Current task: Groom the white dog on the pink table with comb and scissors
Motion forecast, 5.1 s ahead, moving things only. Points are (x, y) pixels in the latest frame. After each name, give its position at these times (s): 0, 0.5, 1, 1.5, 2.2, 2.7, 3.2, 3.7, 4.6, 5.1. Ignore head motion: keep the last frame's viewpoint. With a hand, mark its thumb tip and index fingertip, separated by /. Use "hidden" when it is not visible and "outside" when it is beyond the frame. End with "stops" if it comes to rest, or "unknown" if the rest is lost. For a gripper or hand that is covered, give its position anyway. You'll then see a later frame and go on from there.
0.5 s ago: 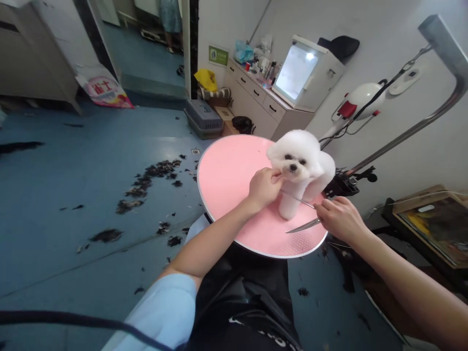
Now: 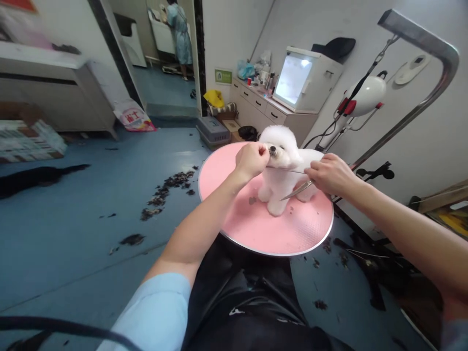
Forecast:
purple metal comb: (288, 170) (277, 195) (267, 218) (286, 187) (292, 185) (276, 209) (290, 181) (284, 197) (276, 222) (288, 226)
silver grooming scissors: (299, 189) (289, 214) (280, 238) (310, 186) (316, 178) (301, 201) (311, 170) (301, 187) (300, 209) (299, 223)
fluffy white dog: (286, 168) (293, 171) (297, 174) (293, 172) (290, 171) (291, 171) (287, 167) (287, 166) stops
left hand: (264, 154)/(264, 162) (278, 153)/(276, 161) (280, 158)/(279, 166) (274, 157)/(273, 164) (260, 160)/(259, 165) (268, 167)/(263, 176) (252, 158)/(247, 162) (253, 156)/(249, 160) (265, 158)/(263, 164) (281, 172)/(280, 182)

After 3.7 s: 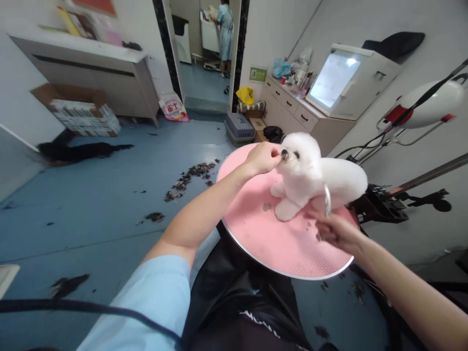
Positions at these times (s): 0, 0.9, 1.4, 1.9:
purple metal comb: (303, 210) (288, 233) (301, 240) (301, 240)
silver grooming scissors: (327, 203) (321, 228) (317, 243) (333, 222)
left hand: (276, 160)/(271, 164) (289, 164)/(287, 171) (305, 182)/(302, 193) (317, 189)/(317, 198)
right hand: (307, 221)/(306, 223) (297, 248)/(291, 241) (322, 259)/(312, 247) (326, 221)/(328, 221)

